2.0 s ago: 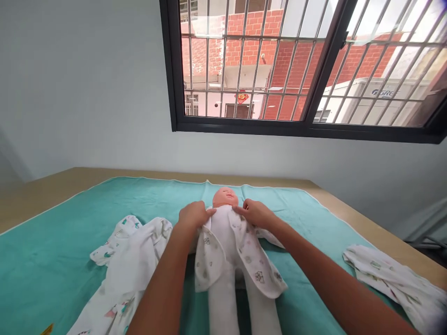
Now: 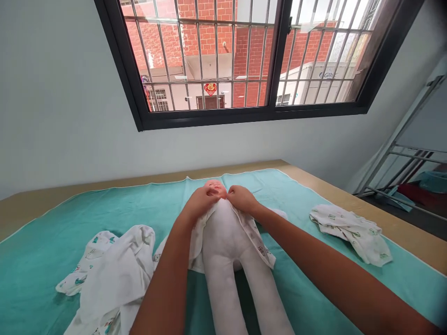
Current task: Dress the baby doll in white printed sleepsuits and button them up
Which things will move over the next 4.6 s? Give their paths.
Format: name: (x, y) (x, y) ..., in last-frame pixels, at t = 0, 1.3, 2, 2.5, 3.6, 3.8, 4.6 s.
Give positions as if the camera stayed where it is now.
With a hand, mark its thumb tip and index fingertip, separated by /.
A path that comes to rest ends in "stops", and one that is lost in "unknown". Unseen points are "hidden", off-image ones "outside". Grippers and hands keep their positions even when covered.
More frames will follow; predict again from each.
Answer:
white printed baby top: (241, 219) (251, 216) (245, 225) (243, 224) (255, 221) (262, 220) (255, 221)
white printed baby pants: (351, 230) (351, 230) (351, 230) (351, 230) (351, 230) (351, 230) (375, 228)
left hand: (220, 197)/(221, 196) (218, 277)/(208, 271) (202, 284)/(196, 265) (191, 276)/(195, 266) (176, 261)/(168, 261) (180, 268)/(167, 261) (215, 300)/(223, 294)
right hand: (229, 195)/(229, 198) (268, 264)/(271, 274) (252, 294)/(243, 295) (258, 292)/(251, 298) (278, 221)/(276, 222) (287, 217)/(283, 208) (380, 215)/(374, 216)

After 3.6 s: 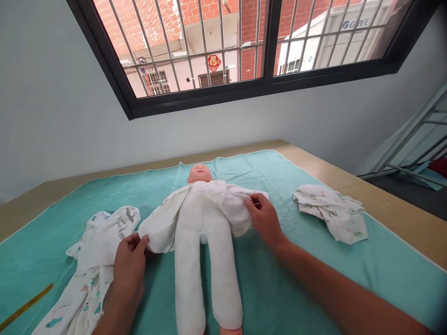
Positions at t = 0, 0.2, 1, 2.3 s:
white printed baby pants: (332, 209) (332, 209) (345, 205) outside
left hand: (151, 234)/(147, 234) (153, 239)/(143, 234) (175, 264)/(182, 260) unknown
right hand: (248, 200)/(248, 202) (260, 197)/(258, 188) (353, 192)/(348, 194) (268, 243)/(255, 225)

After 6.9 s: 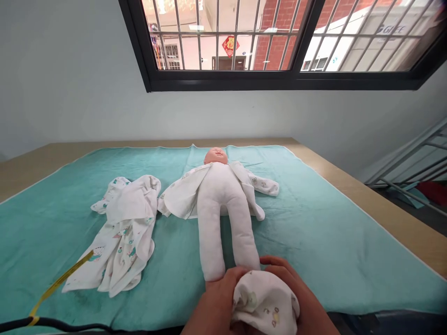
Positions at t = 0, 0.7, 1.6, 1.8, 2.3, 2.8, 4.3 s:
white printed baby pants: (265, 300) (250, 264) (242, 286) (233, 280) (233, 280) (230, 267) (209, 287)
left hand: (253, 333)/(255, 275) (243, 265)/(240, 239) (238, 303)/(242, 264) (226, 259)/(225, 243) (228, 237)/(229, 235) (224, 232)/(221, 229) (215, 256)/(216, 243)
right hand: (262, 304)/(259, 289) (267, 261)/(260, 248) (245, 256)/(248, 254) (257, 243)/(262, 242) (231, 242)/(254, 245) (237, 227)/(246, 225) (211, 252)/(209, 246)

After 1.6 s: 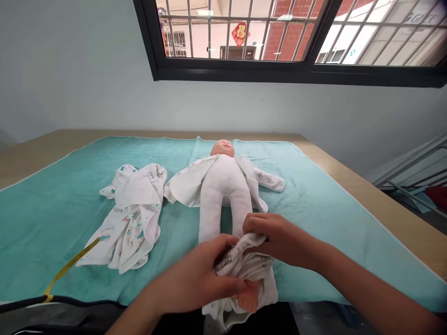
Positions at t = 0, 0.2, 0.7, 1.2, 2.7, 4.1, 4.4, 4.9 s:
white printed baby pants: (246, 270) (237, 264) (239, 264) (237, 251) (216, 268) (210, 258) (213, 253) (215, 248)
left hand: (243, 284)/(247, 251) (233, 244)/(231, 231) (235, 224)/(235, 223) (232, 219)/(228, 216) (223, 240)/(222, 229) (204, 215)/(203, 209) (211, 238)/(216, 229) (204, 224)/(210, 207)
right hand: (249, 244)/(253, 242) (262, 233)/(266, 232) (238, 229)/(259, 233) (245, 214)/(253, 214) (218, 237)/(216, 231) (214, 250)/(197, 227) (208, 233)/(200, 224) (215, 223)/(203, 213)

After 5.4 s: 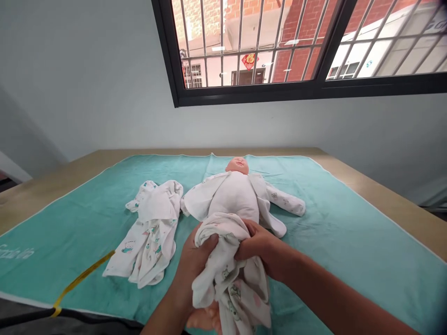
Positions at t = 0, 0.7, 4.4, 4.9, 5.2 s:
white printed baby pants: (230, 270) (228, 299) (207, 330) (219, 308) (225, 311)
right hand: (239, 265)/(215, 235) (214, 272)/(216, 265) (222, 304)/(223, 293) (226, 316)/(222, 292) (234, 293)/(227, 299)

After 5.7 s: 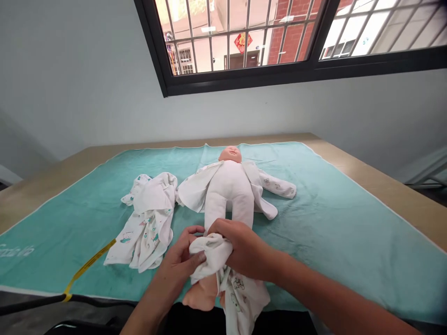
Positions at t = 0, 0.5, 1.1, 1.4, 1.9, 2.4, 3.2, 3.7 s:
white printed baby pants: (227, 274) (234, 265) (238, 243) (237, 236) (236, 225) (237, 216) (240, 224) (240, 222)
baby doll with white cloth body: (230, 186) (232, 186) (232, 184) (233, 183) (232, 176) (231, 177) (235, 178) (235, 178)
left hand: (207, 248)/(206, 249) (212, 235)/(212, 232) (214, 203)/(215, 200) (216, 194)/(218, 194) (219, 182)/(220, 179) (218, 171)/(217, 171) (223, 180)/(218, 182) (225, 183)/(222, 178)
right hand: (216, 250)/(212, 243) (251, 254)/(245, 246) (257, 212)/(252, 205) (257, 201)/(255, 203) (253, 187)/(246, 182) (244, 169)/(247, 172) (258, 192)/(256, 191) (254, 185)/(253, 183)

